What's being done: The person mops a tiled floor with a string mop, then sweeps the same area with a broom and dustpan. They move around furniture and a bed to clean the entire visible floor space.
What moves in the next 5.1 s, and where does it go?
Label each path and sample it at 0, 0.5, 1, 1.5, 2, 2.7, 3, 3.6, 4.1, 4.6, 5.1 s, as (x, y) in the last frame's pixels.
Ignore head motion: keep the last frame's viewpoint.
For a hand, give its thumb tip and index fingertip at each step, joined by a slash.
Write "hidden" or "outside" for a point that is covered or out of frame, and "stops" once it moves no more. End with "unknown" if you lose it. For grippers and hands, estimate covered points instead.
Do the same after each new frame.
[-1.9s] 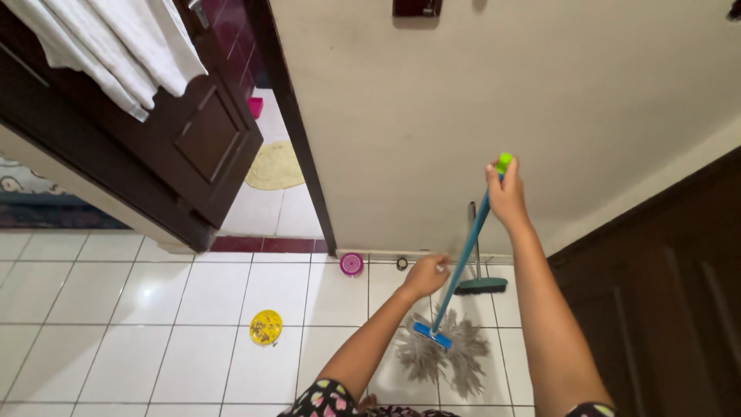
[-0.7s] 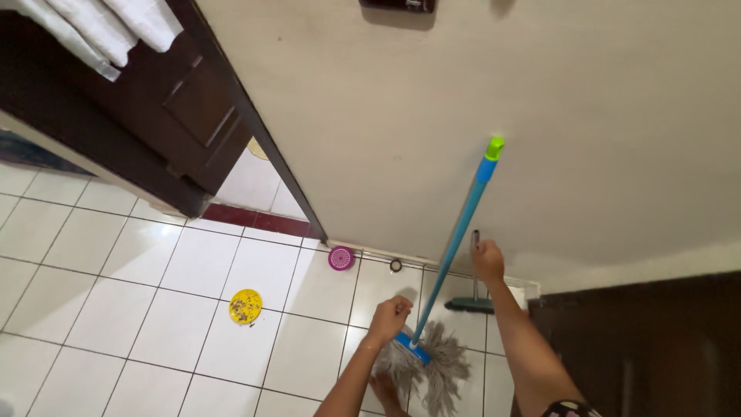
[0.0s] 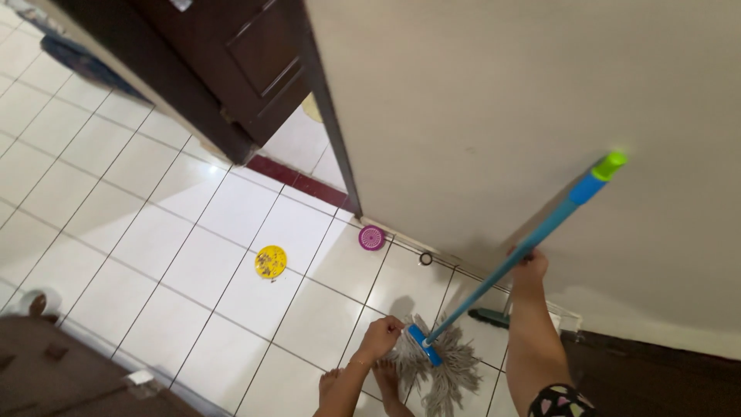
green broom with metal handle: (505, 307) (489, 344) (413, 409) outside (266, 391) outside outside outside outside outside (222, 375)
green long-handled dustpan: hidden hidden outside outside outside outside outside outside outside outside (320, 384)
left hand: (396, 329)/(404, 328) (360, 356)/(368, 355) (285, 401)/(292, 401) outside outside outside outside outside outside outside outside
right hand: (528, 248)/(530, 251) (491, 352)/(499, 350) (409, 402)/(415, 401) (328, 415)/(334, 410) outside outside outside outside outside outside (284, 365)/(282, 350)

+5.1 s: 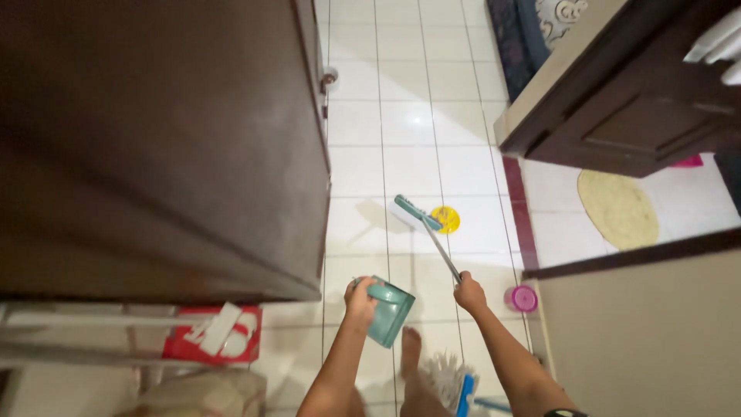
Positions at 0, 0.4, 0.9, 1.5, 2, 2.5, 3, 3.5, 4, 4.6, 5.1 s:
green broom with metal handle: (437, 241) (461, 173) (441, 187) (435, 232) (457, 249) (483, 267) (441, 280) (463, 266) (447, 276) (482, 268) (457, 302)
green long-handled dustpan: (388, 310) (399, 253) (404, 230) (389, 252) (399, 259) (400, 255) (400, 254) (399, 255) (400, 255) (401, 257) (401, 263)
left hand: (377, 275)/(366, 273) (393, 226)/(386, 228) (392, 212)/(388, 219) (384, 230)/(379, 236) (386, 232)/(384, 239) (390, 229)/(390, 239) (396, 229)/(391, 239) (396, 229)/(391, 239) (397, 231)/(392, 240) (400, 232)/(393, 241) (400, 257)/(395, 259)
right hand: (456, 283)/(460, 275) (479, 210)/(479, 207) (458, 214)/(455, 208) (462, 272)/(456, 262) (481, 303)/(478, 293) (476, 300)/(480, 296) (456, 322)/(455, 316) (474, 310)/(474, 302) (470, 317)/(467, 311) (481, 299)/(483, 298) (474, 349)/(471, 338)

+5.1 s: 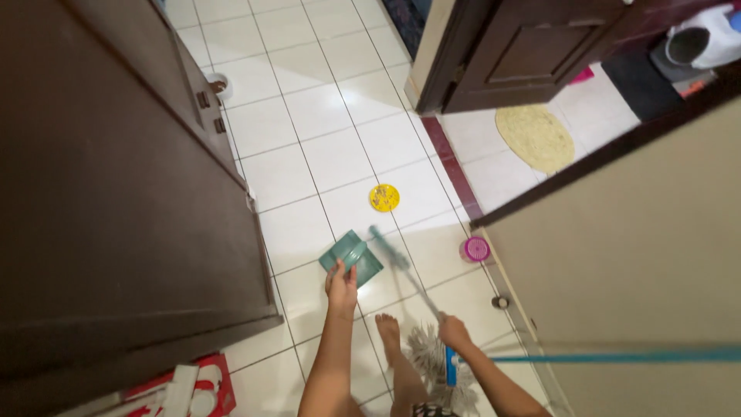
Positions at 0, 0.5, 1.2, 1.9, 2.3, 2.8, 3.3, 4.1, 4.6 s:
green broom with metal handle: (413, 281) (431, 308) (409, 294) (397, 201) (391, 157) (381, 115) (368, 103) (306, 73) (356, 75)
green long-handled dustpan: (352, 258) (362, 298) (328, 320) (305, 234) (300, 163) (274, 100) (261, 63) (258, 45) (264, 49)
left hand: (339, 260)/(336, 264) (347, 288)/(346, 289) (296, 313)/(301, 312) (269, 228)/(277, 227) (266, 166)/(271, 165) (253, 96)/(255, 97) (249, 62)/(251, 71) (245, 42)/(249, 46) (246, 43)/(248, 49)
right hand: (441, 323)/(436, 312) (436, 341)/(438, 339) (438, 352)/(436, 337) (424, 239)/(420, 233) (415, 181)/(412, 179) (392, 129)/(389, 136) (371, 113)/(370, 123) (337, 83)/(335, 90) (357, 89)/(361, 94)

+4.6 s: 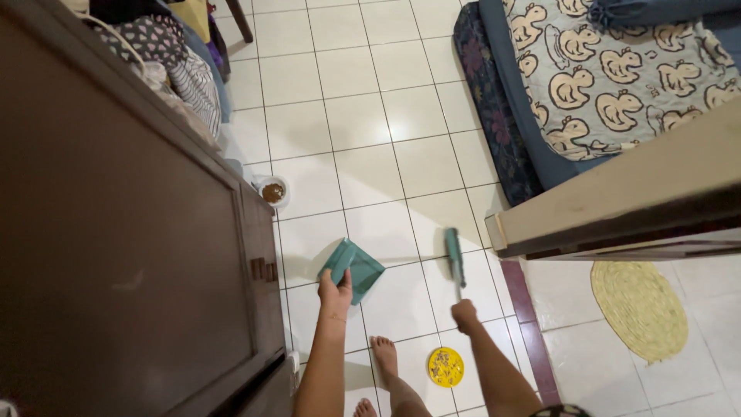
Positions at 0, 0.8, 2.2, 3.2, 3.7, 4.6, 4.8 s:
green broom with metal handle: (456, 281) (483, 222) (456, 142) (463, 70) (416, 51) (431, 11) (398, 13)
green long-handled dustpan: (351, 270) (392, 222) (423, 115) (408, 44) (371, 4) outside outside
left hand: (331, 262)/(331, 264) (371, 215)/(366, 222) (407, 109)/(409, 114) (391, 40)/(389, 45) (363, 7)/(363, 15) outside outside
right hand: (456, 309)/(459, 309) (497, 275)/(497, 269) (481, 164)/(474, 168) (477, 94)/(476, 99) (427, 66)/(421, 73) (433, 26)/(435, 32) (416, 23)/(415, 30)

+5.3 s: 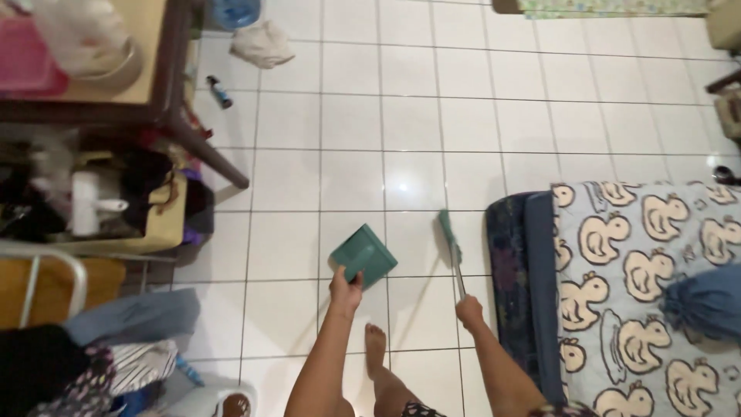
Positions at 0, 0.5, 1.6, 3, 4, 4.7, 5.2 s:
green broom with metal handle: (456, 266) (377, 244) (309, 240) (445, 176) (416, 126) (435, 148) (388, 137)
green long-handled dustpan: (362, 256) (323, 247) (217, 238) (302, 137) (358, 102) (337, 118) (340, 108)
left hand: (347, 261)/(345, 266) (309, 249)/(310, 255) (200, 249)/(208, 246) (283, 140)/(281, 148) (341, 96)/(339, 105) (312, 105)/(310, 116) (326, 102)/(324, 110)
right hand: (460, 302)/(460, 299) (405, 284)/(407, 277) (337, 284)/(338, 282) (441, 201)/(445, 206) (442, 161)/(440, 163) (436, 173)/(438, 176) (408, 168)/(408, 170)

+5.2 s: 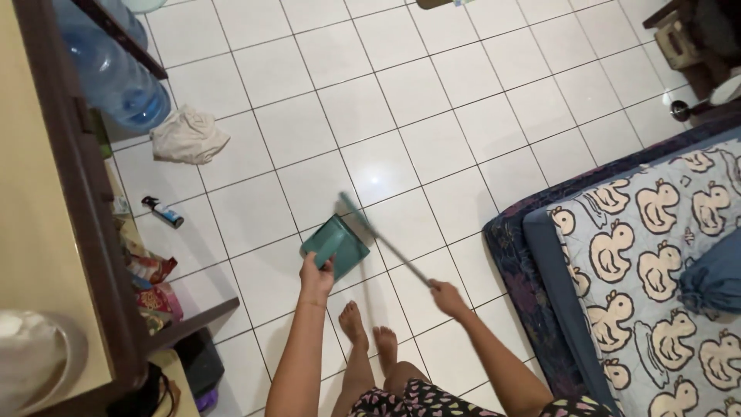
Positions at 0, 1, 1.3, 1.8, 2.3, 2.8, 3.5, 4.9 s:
green broom with metal handle: (394, 250) (383, 235) (444, 200) (473, 185) (420, 143) (469, 116) (405, 59) (611, 70)
green long-handled dustpan: (335, 246) (337, 228) (350, 198) (366, 146) (371, 123) (366, 83) (371, 47) (579, 11)
left hand: (320, 249)/(317, 252) (328, 223)/(324, 228) (337, 196)/(333, 201) (360, 147)/(355, 155) (356, 122)/(352, 129) (358, 75)/(355, 86) (366, 44)/(366, 52) outside/(549, 6)
right hand: (431, 287)/(428, 280) (420, 262)/(422, 262) (462, 240)/(465, 238) (477, 213)/(475, 214) (450, 179)/(448, 177) (464, 141)/(464, 148) (424, 94)/(425, 99) (604, 100)/(597, 107)

